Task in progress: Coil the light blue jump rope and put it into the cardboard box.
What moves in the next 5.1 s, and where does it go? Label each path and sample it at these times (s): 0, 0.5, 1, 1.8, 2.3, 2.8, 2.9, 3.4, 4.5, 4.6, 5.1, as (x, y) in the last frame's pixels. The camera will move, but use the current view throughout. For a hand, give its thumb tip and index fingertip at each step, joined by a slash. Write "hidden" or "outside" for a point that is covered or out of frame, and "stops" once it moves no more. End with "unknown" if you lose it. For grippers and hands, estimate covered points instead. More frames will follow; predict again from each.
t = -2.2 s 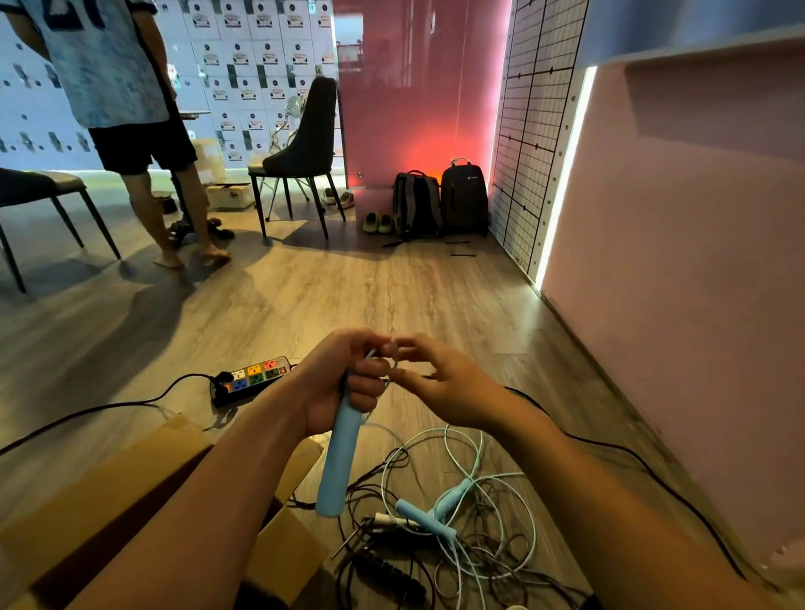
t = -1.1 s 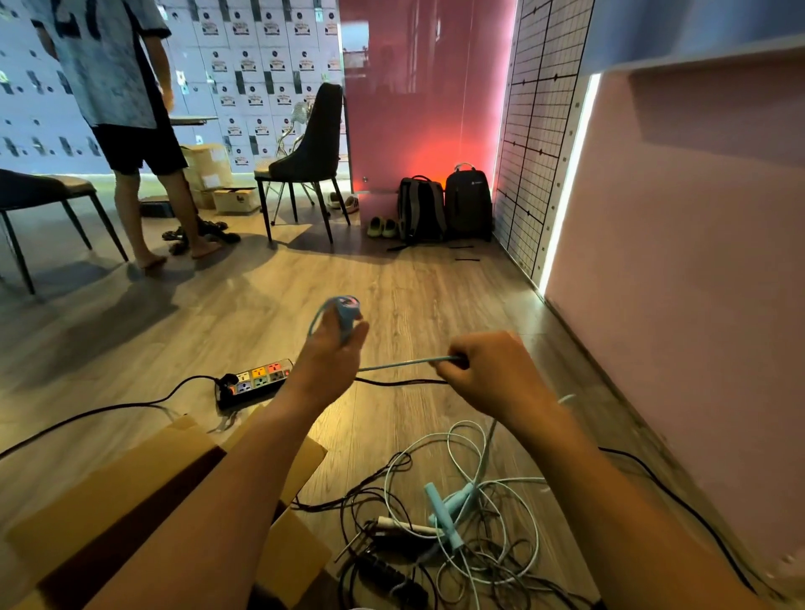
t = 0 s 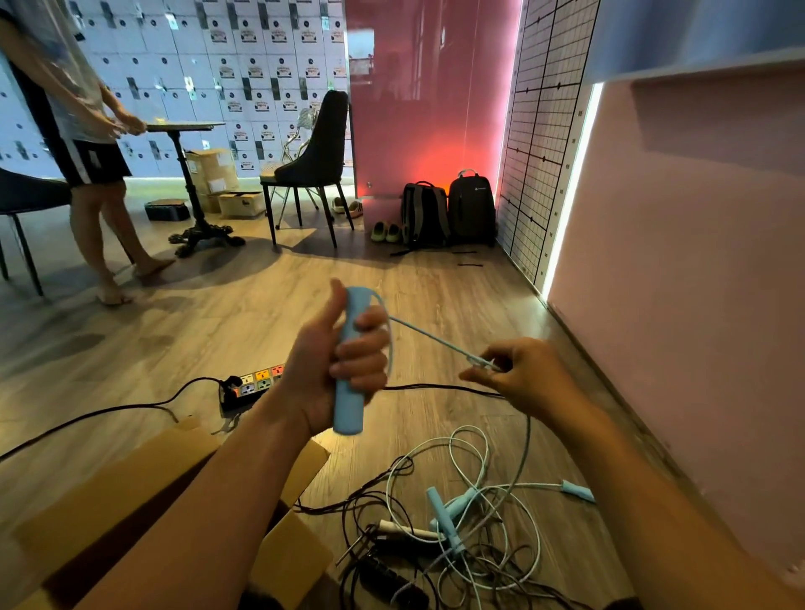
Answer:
light blue jump rope: (355, 352) (306, 323) (381, 408) (349, 353) (313, 342) (276, 334) (270, 340) (311, 337) (370, 396) (367, 397) (383, 411)
left hand: (343, 284)/(364, 326) (285, 288)/(298, 294) (423, 356)/(409, 416) (329, 294)/(354, 302) (269, 311)/(298, 298) (218, 322)/(246, 315) (214, 321)/(243, 316) (337, 336)/(335, 355) (409, 359)/(400, 390) (398, 345)/(393, 380) (419, 346)/(405, 405)
right hand: (463, 369)/(474, 370) (429, 375)/(433, 379) (448, 340)/(457, 377) (467, 332)/(452, 361) (457, 348)/(458, 356) (479, 346)/(483, 361) (490, 338)/(494, 360) (601, 284)/(579, 308) (407, 389)/(402, 349) (408, 382)/(400, 365) (478, 317)/(469, 339)

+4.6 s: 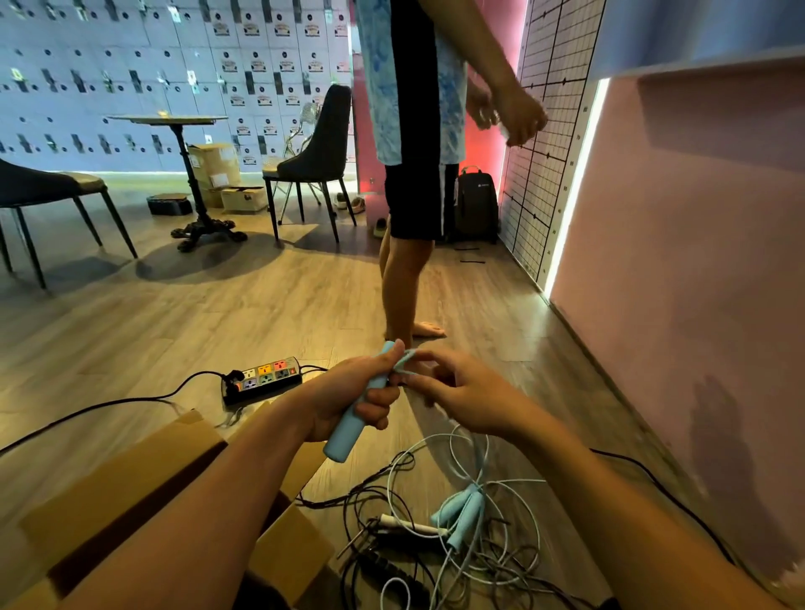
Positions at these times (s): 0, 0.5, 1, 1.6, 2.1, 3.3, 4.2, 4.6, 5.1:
light blue jump rope: (370, 392) (386, 406) (371, 327) (344, 315) (380, 413) (304, 323) (397, 376) (322, 311) (358, 346)
left hand: (401, 341)/(396, 375) (422, 341)/(408, 400) (346, 289)/(360, 290) (375, 316)/(375, 333) (425, 347)/(412, 408) (260, 294)/(285, 296) (390, 302)/(409, 363) (274, 290)/(304, 287) (375, 326)/(383, 347)
right hand: (411, 378)/(403, 360) (482, 313)/(472, 335) (419, 363)/(433, 391) (408, 387)/(400, 385) (435, 353)/(429, 345) (423, 372)/(437, 392) (445, 332)/(458, 351) (423, 364)/(428, 380) (429, 366)/(457, 380)

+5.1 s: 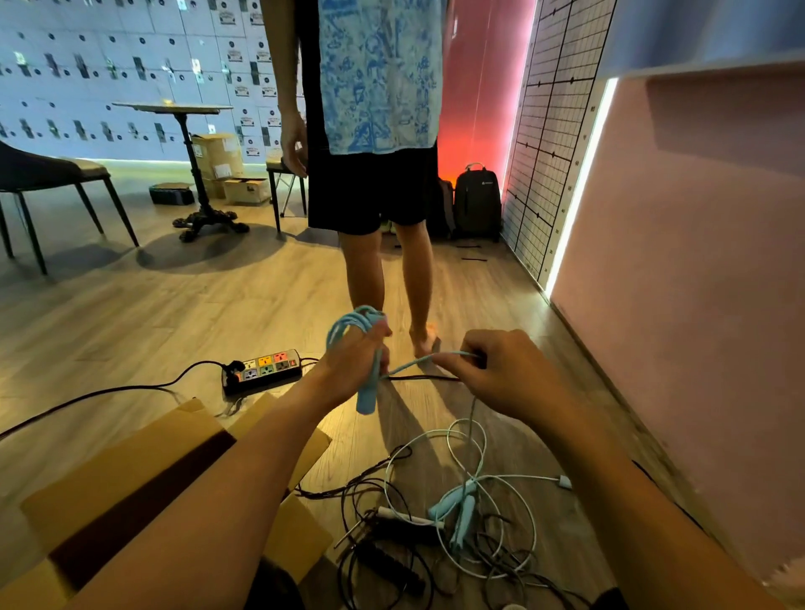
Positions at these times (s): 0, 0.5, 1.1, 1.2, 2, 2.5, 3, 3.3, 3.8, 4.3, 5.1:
light blue jump rope: (364, 337) (394, 398) (333, 309) (317, 312) (286, 332) (362, 415) (381, 428) (388, 407) (366, 412) (380, 351) (366, 342)
left hand: (381, 318)/(388, 339) (425, 321)/(420, 392) (290, 282)/(315, 284) (269, 287)/(294, 289) (276, 300)/(296, 318) (403, 370)/(392, 412) (434, 442)/(415, 446) (437, 399)/(412, 412) (424, 364)/(410, 409) (379, 292)/(393, 319) (376, 313)/(392, 337)
right hand: (434, 358)/(461, 372) (440, 342)/(475, 359) (470, 351)/(449, 344) (464, 358)/(444, 351) (513, 300)/(520, 349) (566, 282)/(548, 334) (593, 297)/(561, 332) (475, 327)/(456, 347) (429, 365)/(434, 385) (448, 329)/(467, 367) (444, 346)/(440, 358)

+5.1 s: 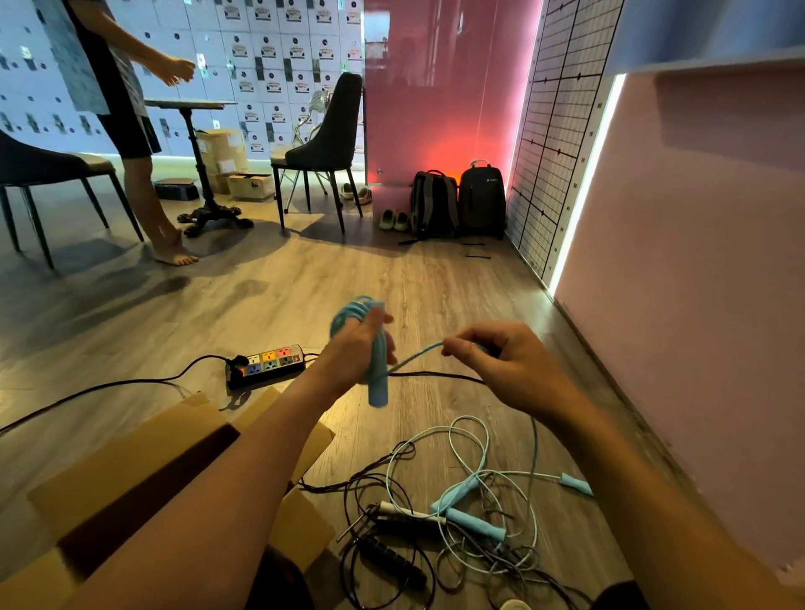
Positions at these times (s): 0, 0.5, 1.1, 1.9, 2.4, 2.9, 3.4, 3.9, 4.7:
light blue jump rope: (371, 337) (413, 381) (329, 310) (414, 400) (331, 304) (370, 325) (318, 326) (361, 326) (432, 391)
left hand: (382, 308)/(397, 333) (431, 309)/(454, 374) (291, 275)/(325, 279) (447, 327)/(451, 401) (284, 284)/(314, 283) (355, 281)/(382, 303) (284, 296)/(305, 299) (342, 280)/(366, 301) (469, 349)/(455, 373)
right hand: (449, 342)/(446, 353) (464, 321)/(475, 344) (426, 373)/(453, 397) (465, 324)/(476, 350) (441, 366)/(462, 392) (459, 341)/(482, 366) (462, 332)/(484, 362) (442, 353)/(468, 377) (474, 292)/(449, 320)

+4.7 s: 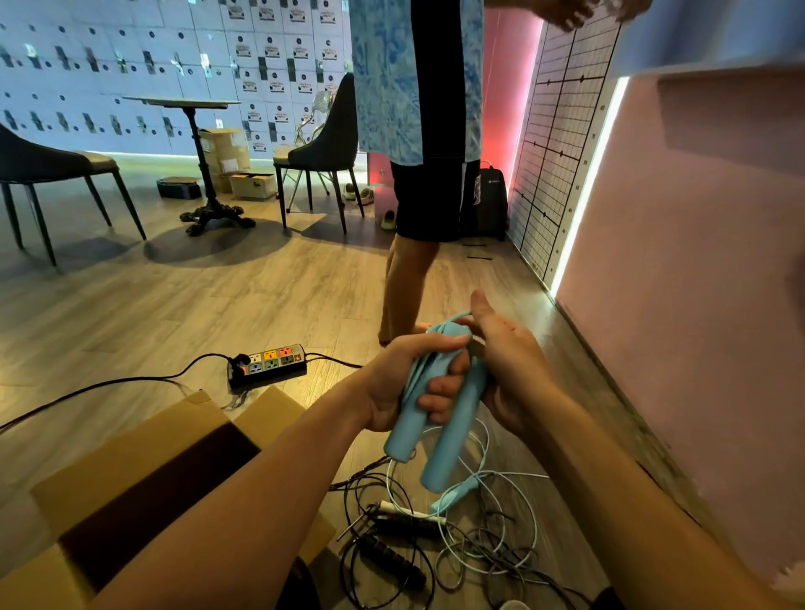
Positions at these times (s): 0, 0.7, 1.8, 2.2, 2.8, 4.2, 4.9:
light blue jump rope: (434, 390) (419, 386) (261, 431) (212, 488) (226, 500) (217, 506) (217, 506)
light blue jump rope: (457, 496) (457, 496) (457, 496) (457, 496) (457, 496) (457, 496) (467, 461)
left hand: (472, 349)/(457, 372) (440, 320)/(439, 349) (242, 410)/(233, 410) (203, 464)/(198, 472) (205, 507)/(204, 524) (362, 428)/(357, 433) (463, 488)/(464, 492)
right hand: (477, 292)/(452, 320) (446, 324)/(438, 335) (253, 425)/(268, 400) (207, 472)/(219, 454) (238, 475)/(244, 465) (393, 444)/(393, 446) (478, 487)/(473, 478)

